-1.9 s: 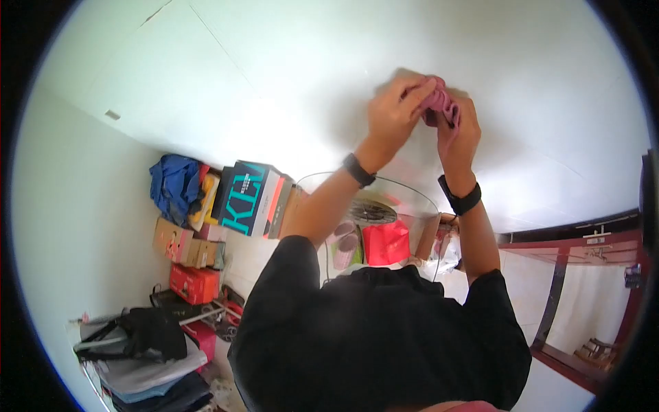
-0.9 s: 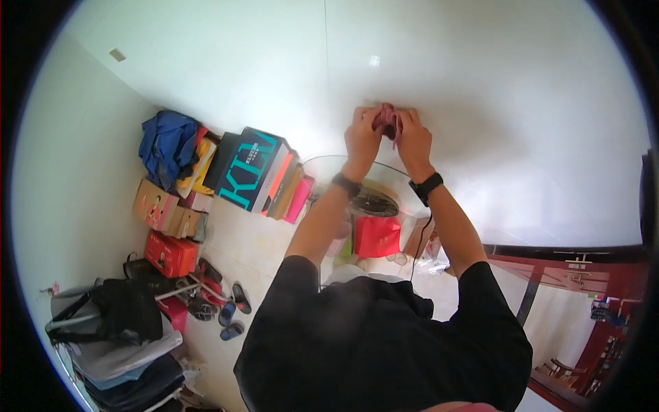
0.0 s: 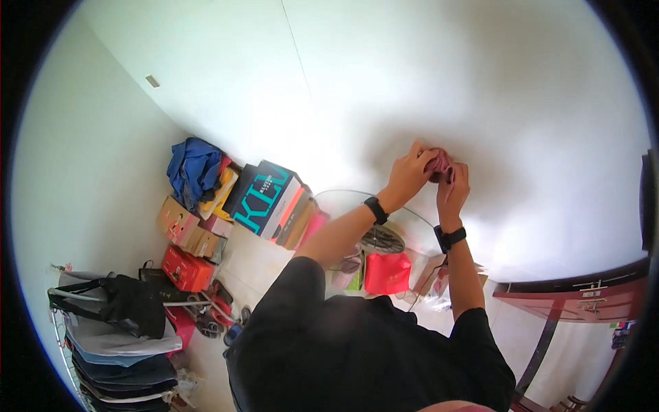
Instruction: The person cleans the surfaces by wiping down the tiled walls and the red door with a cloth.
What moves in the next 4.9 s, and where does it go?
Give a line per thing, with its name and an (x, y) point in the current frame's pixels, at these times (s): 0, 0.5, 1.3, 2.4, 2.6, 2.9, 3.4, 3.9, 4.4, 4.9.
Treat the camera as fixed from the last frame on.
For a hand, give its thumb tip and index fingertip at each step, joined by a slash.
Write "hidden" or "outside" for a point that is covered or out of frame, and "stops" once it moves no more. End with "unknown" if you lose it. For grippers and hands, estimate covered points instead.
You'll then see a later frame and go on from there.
pink cloth: (440, 165) (353, 143) (352, 128) (320, 146) (314, 206) (287, 253) (264, 238) (254, 208) (269, 216) (269, 187)
left hand: (432, 167)/(437, 152) (352, 147)/(352, 133) (350, 130)/(353, 114) (313, 148)/(313, 132) (307, 207)/(310, 193) (280, 253)/(284, 242) (261, 238)/(264, 227) (252, 208)/(254, 197) (265, 218)/(269, 208) (267, 184)/(270, 179)
right hand: (446, 170)/(446, 157) (361, 142)/(360, 135) (355, 134)/(357, 118) (331, 146)/(329, 137) (322, 207)/(320, 198) (290, 258)/(290, 248) (270, 240)/(271, 234) (261, 211)/(262, 205) (272, 218)/(274, 214) (274, 189)/(275, 186)

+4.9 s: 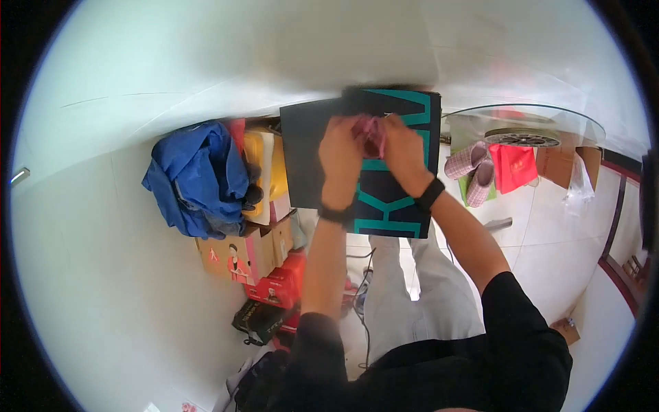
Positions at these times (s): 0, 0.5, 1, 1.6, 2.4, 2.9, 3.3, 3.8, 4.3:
pink cloth: (370, 136) (412, 198) (381, 118) (373, 229) (318, 213) (290, 199) (165, 107) (85, 64) (32, 149)
left hand: (364, 134)/(363, 121) (406, 202)/(405, 183) (373, 118)/(370, 103) (365, 232)/(365, 216) (315, 215)/(310, 201) (287, 208)/(270, 191) (205, 139)/(110, 93) (90, 76)/(61, 68) unknown
right hand: (382, 136)/(380, 128) (419, 201)/(420, 190) (391, 116)/(389, 106) (384, 230)/(382, 221) (325, 214)/(323, 207) (306, 201)/(291, 187) (234, 122)/(127, 54) (108, 50)/(76, 42) unknown

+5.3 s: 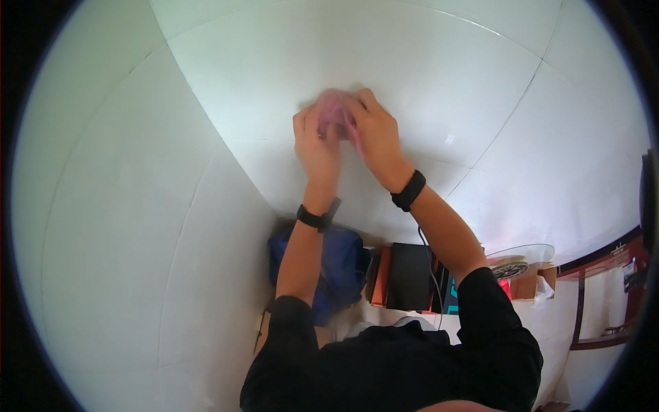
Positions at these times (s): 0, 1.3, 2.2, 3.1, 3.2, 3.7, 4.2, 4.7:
pink cloth: (336, 113) (559, 110) (522, 171) (402, 159) (393, 157) (285, 133) (392, 83) (395, 35)
left hand: (330, 121)/(325, 96) (549, 109)/(565, 94) (516, 175)/(525, 162) (397, 166)/(400, 150) (387, 165)/(389, 149) (284, 135)/(277, 117) (377, 87)/(376, 60) (376, 38)/(379, 12)
right hand: (346, 112)/(341, 95) (554, 114)/(560, 108) (519, 176)/(525, 163) (410, 161)/(409, 146) (401, 159)/(399, 144) (300, 137)/(293, 116) (396, 94)/(397, 81) (399, 43)/(400, 28)

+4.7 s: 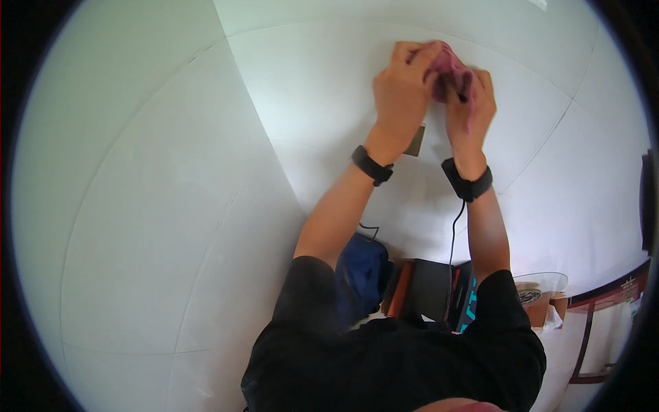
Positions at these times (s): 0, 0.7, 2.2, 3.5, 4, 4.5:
pink cloth: (450, 72) (302, 106) (259, 350) (158, 393) (124, 388) (172, 377)
left hand: (433, 72)/(439, 49) (300, 110)/(294, 94) (264, 358)/(244, 352) (162, 397)/(147, 399) (130, 391)/(115, 395) (171, 382)/(155, 378)
right hand: (452, 79)/(455, 66) (318, 106)/(309, 91) (265, 346)/(249, 344) (161, 387)/(153, 388) (131, 384)/(125, 386) (175, 368)/(165, 369)

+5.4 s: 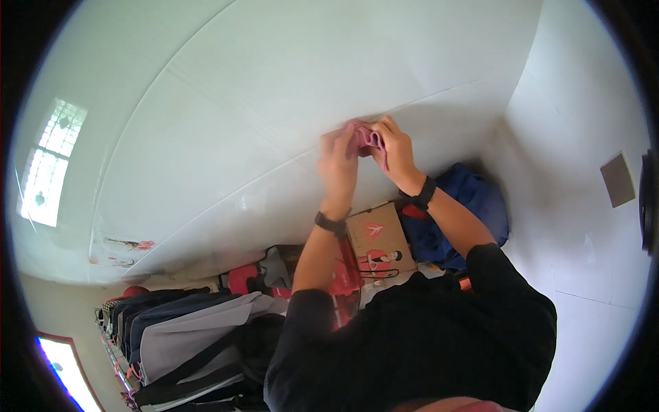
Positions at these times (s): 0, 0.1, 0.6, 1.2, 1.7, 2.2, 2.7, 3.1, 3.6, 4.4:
pink cloth: (364, 138) (368, 129) (505, 72) (447, 66) (524, 8) (533, 42) outside (337, 27) (341, 145) (263, 182)
left hand: (350, 141)/(353, 123) (354, 131)/(356, 112) (492, 72)/(501, 56) (434, 74)/(441, 51) (509, 9)/outside (524, 34)/(529, 26) outside (322, 47)/(317, 21) (336, 156)/(329, 141) (261, 188)/(247, 181)
right hand: (374, 137)/(370, 129) (377, 130)/(377, 120) (495, 75)/(499, 68) (456, 72)/(458, 62) (512, 12)/(513, 2) (522, 31)/(522, 21) outside (352, 29)/(331, 4) (355, 140)/(332, 129) (277, 183)/(267, 177)

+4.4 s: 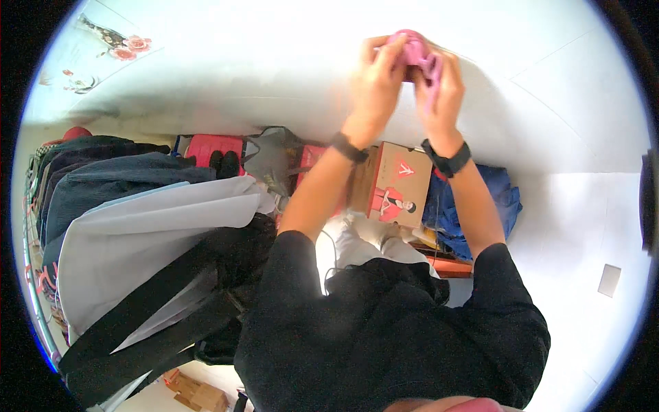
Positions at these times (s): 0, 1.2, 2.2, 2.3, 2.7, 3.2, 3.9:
pink cloth: (416, 56) (335, 63) (482, 106) (479, 120) (465, 125) (502, 159) (390, 228)
left hand: (403, 59)/(408, 40) (328, 73)/(324, 50) (468, 104)/(491, 96) (466, 118)/(488, 112) (452, 122)/(471, 114) (493, 155)/(506, 152) (387, 229)/(393, 218)
right hand: (423, 70)/(428, 56) (352, 69)/(345, 54) (477, 113)/(487, 106) (475, 124)/(478, 124) (468, 130)/(479, 120) (497, 160)/(504, 156) (394, 235)/(395, 224)

